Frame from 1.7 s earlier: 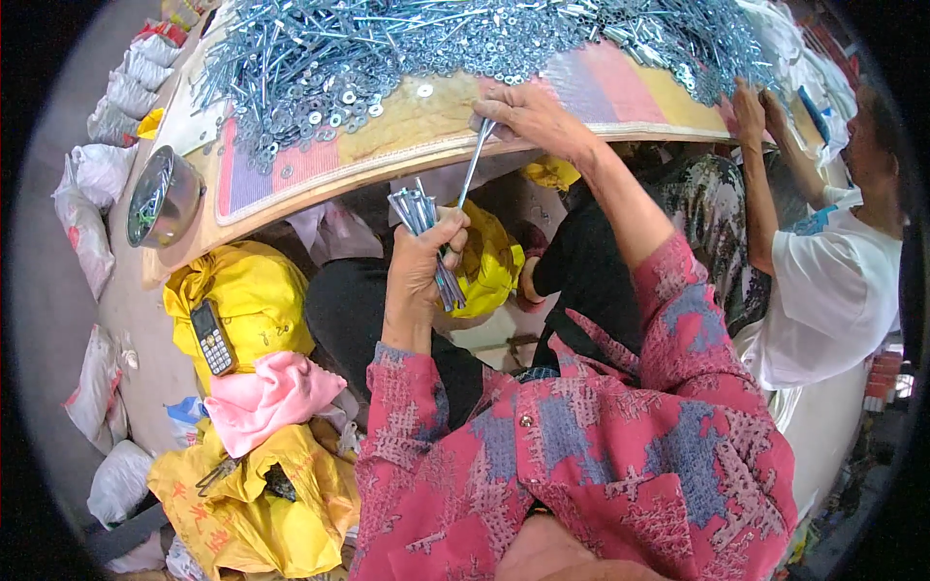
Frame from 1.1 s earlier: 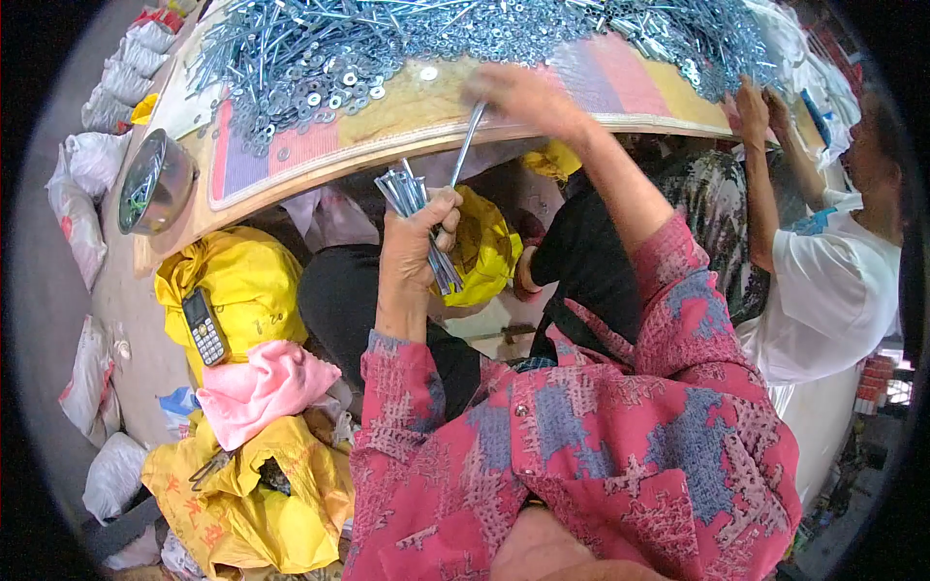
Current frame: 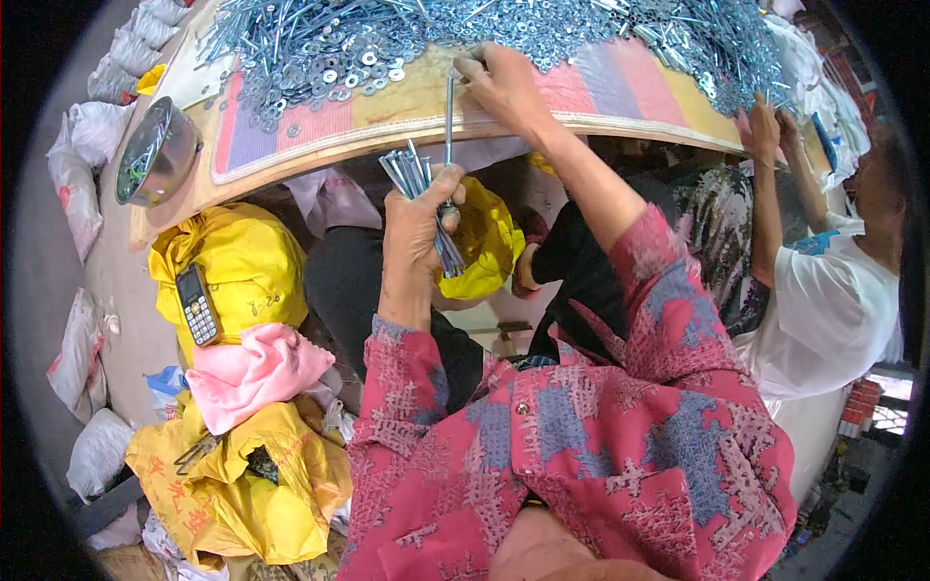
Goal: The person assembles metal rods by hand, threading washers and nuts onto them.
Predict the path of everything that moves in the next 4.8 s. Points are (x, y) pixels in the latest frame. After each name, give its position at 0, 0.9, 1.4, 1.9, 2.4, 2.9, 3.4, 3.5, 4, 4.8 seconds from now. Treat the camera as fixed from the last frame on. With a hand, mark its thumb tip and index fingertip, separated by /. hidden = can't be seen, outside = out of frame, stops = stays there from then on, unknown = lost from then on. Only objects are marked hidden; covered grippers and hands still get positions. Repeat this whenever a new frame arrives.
bundle of long metal bolts: (423, 206) (405, 205) (423, 208) (432, 201) (449, 201) (476, 194) (474, 193) (469, 194) (468, 197) (453, 209)
long metal bolt: (449, 122) (419, 120) (440, 123) (461, 116) (481, 116) (508, 118) (502, 115) (496, 114) (501, 120) (494, 132)
flat metal washer: (449, 63) (419, 117) hidden hidden hidden hidden hidden hidden hidden hidden
left hand: (456, 171)/(454, 175) (432, 165)/(433, 166) (447, 169)/(447, 171) (466, 170)/(462, 173) (483, 168)/(482, 170) (505, 171)/(505, 174) (503, 165)/(502, 167) (497, 165)/(497, 168) (503, 169)/(495, 169) (490, 186)/(486, 183)
right hand: (452, 68)/(467, 68) (451, 50)/(451, 40) (446, 45)/(453, 39) (468, 67)/(464, 75) (499, 91)/(491, 80) (553, 58)/(551, 47) (474, 56)/(477, 41) (467, 64)/(470, 48) (606, 73)/(617, 75) (517, 82)/(500, 83)

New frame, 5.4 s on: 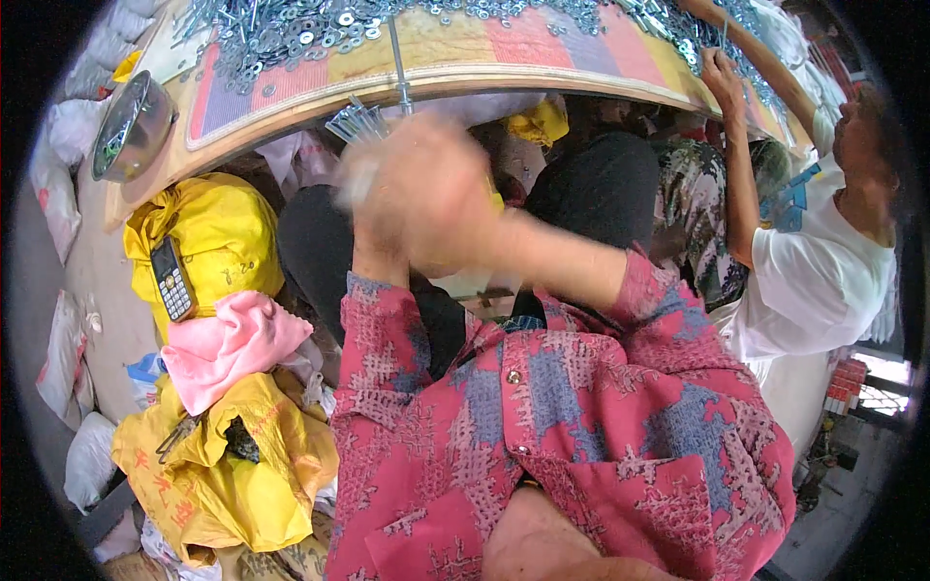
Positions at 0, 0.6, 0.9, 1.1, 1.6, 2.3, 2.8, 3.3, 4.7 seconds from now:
bundle of long metal bolts: (360, 128) (353, 135) (389, 161) (388, 167) (362, 160) (377, 193) (430, 109) (464, 135) (437, 162)
long metal bolt: (398, 65) (395, 66) (408, 69) (405, 75) (403, 106) hidden hidden hidden hidden
long metal bolt: hidden hidden hidden hidden hidden hidden hidden (473, 70) (480, 105)
left hand: (425, 117)/(417, 123) (419, 124)/(412, 119) (411, 131)/(407, 121) (421, 138)/(417, 132) (376, 166)/(391, 165) (397, 154)/(400, 159) (463, 70)/(461, 72) (500, 116)/(496, 123) (483, 141)/(477, 151)
right hand: (403, 136)/(407, 117) (409, 164)/(405, 145) (431, 129)/(425, 107) (422, 153)/(416, 131) (393, 251)/(377, 224) (454, 115)/(461, 103) outside (596, 45)/(587, 51) (486, 66)/(475, 72)

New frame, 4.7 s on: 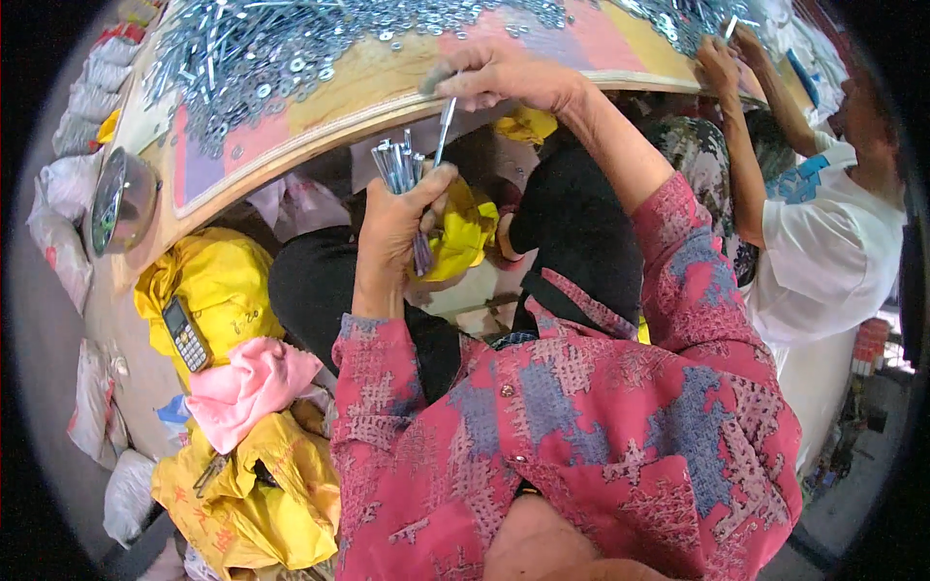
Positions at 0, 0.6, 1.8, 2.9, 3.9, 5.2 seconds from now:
bundle of long metal bolts: (408, 200) (340, 220) (418, 182) (382, 198) (382, 190) (361, 205)
long metal bolt: (443, 134) (326, 131) (446, 104) (401, 117) (410, 129) (355, 116)
left hand: (451, 172)/(448, 182) (317, 173)/(346, 149) (451, 143)/(455, 141) (414, 154)/(412, 157) (419, 158)/(412, 156) (363, 165)/(357, 162)
right hand: (442, 92)/(435, 98) (331, 65)/(324, 58) (452, 60)/(452, 56) (399, 62)/(410, 65) (411, 94)/(419, 97) (377, 202)/(364, 185)

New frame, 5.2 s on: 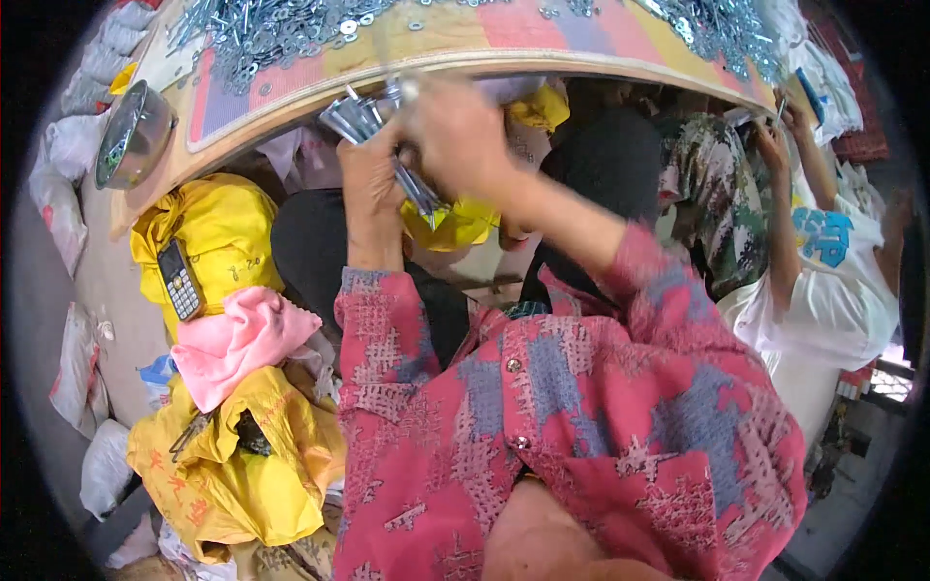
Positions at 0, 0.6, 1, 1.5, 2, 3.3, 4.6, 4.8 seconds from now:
bundle of long metal bolts: (382, 153) (329, 183) (352, 157) (397, 134) (400, 142) (513, 207) (465, 142) (464, 146)
long metal bolt: (387, 65) (430, 154) hidden hidden hidden hidden hidden hidden
long metal bolt: hidden hidden hidden hidden hidden (533, 156) (490, 84) (485, 81)
left hand: (389, 114)/(383, 111) (351, 132)/(348, 127) (367, 109)/(376, 106) (438, 111)/(436, 117) (430, 104)/(428, 107) (533, 177)/(544, 176) (482, 122)/(483, 129) (481, 123)/(482, 131)
right hand: (404, 143)/(393, 126) (431, 160)/(441, 150) (496, 314)/(501, 313) (488, 296)/(490, 297) (478, 231)/(478, 227) (531, 107)/(527, 124) outside outside

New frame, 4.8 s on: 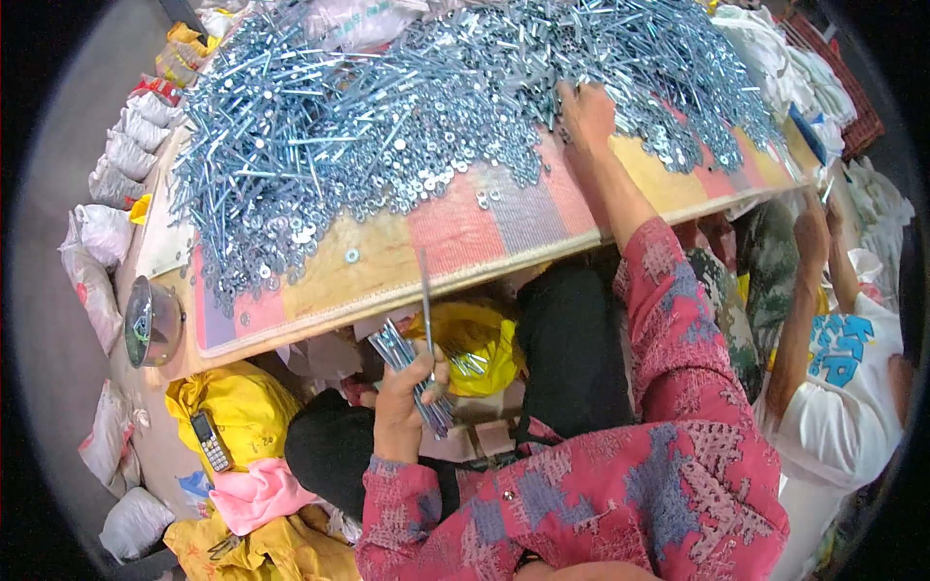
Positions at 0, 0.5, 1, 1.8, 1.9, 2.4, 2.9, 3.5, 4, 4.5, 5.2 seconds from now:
bundle of long metal bolts: (411, 378) (404, 378) (401, 386) (362, 398) (364, 394) (407, 385) (421, 367) (439, 364) (426, 365) (429, 370) (394, 365)
long metal bolt: (427, 302) (427, 298) (431, 309) (347, 323) (352, 321) (424, 302) (433, 284) (464, 285) (447, 286) (455, 298) (380, 281)
short metal sleeve: hidden (486, 203) (464, 227) (358, 360) (369, 361) hidden hidden hidden hidden hidden hidden
left hand: (424, 355)/(429, 355) (427, 355)/(437, 347) (426, 358)/(429, 356) (342, 360)/(370, 342) (353, 358)/(378, 336) (429, 355)/(440, 344) (438, 335)/(449, 329) (468, 336)/(476, 334) (455, 334)/(452, 334) (462, 342)/(458, 342) (412, 333)/(406, 324)
right hand: (562, 87)/(575, 93) (487, 184)/(463, 172) (473, 208)/(458, 209) (350, 257)/(360, 241) (352, 242)/(361, 224) (426, 245)/(421, 262) (493, 214)/(492, 202) (474, 231)/(473, 249) (481, 196)/(496, 178) (458, 249)/(459, 245) (427, 288)/(427, 263)

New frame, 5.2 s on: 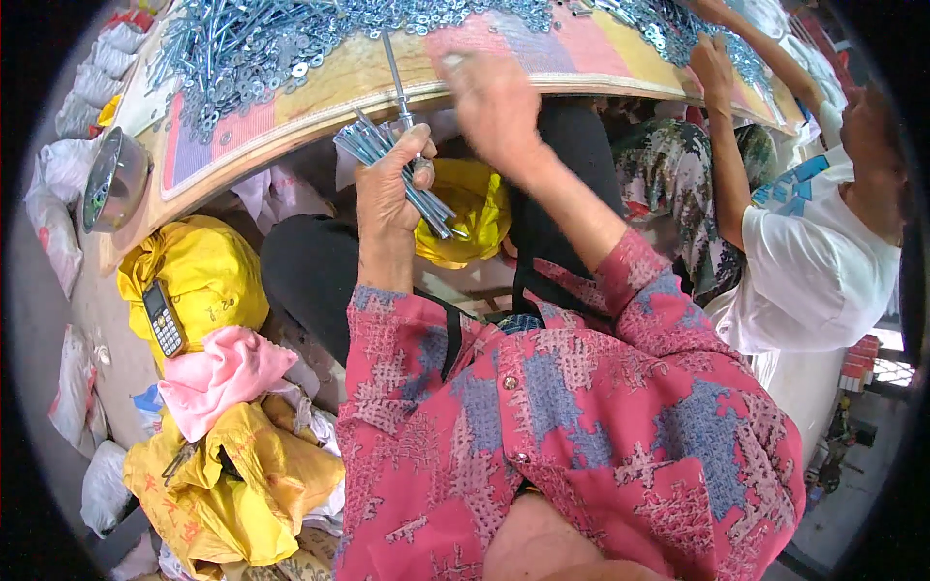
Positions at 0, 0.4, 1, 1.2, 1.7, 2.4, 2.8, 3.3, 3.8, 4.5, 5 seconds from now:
bundle of long metal bolts: (395, 174) (375, 173) (359, 156) (384, 198) (417, 215) (516, 288) (485, 284) (436, 200) (385, 209) (354, 214) (333, 210)
long metal bolt: (395, 80) (376, 89) (393, 89) hidden hidden hidden hidden hidden hidden hidden hidden
long metal bolt: hidden hidden hidden hidden (446, 185) (527, 237) (505, 239) (465, 140) (405, 136) (347, 132) (327, 139)
short metal sleeve: hidden hidden hidden hidden hidden hidden hidden (508, 45) (417, 58) (362, 163) hidden
left hand: (422, 135)/(415, 130) (414, 136)/(405, 130) (403, 152)/(397, 142) (424, 175)/(418, 171) (443, 191)/(446, 175) (544, 282)/(540, 285) (519, 290)/(517, 293) (478, 189)/(480, 194) (419, 182)/(426, 189) (382, 180)/(389, 180) (345, 174)/(358, 166)
right hand: (448, 81)/(450, 62) (379, 217)/(375, 202) (411, 197)/(393, 171) (436, 150)/(433, 125) (450, 142)/(447, 142) (600, 28)/(602, 33) (573, 20)/(581, 19) (527, 32)/(510, 36) (420, 61)/(419, 58) (363, 173)/(365, 181) (320, 66)/(323, 57)

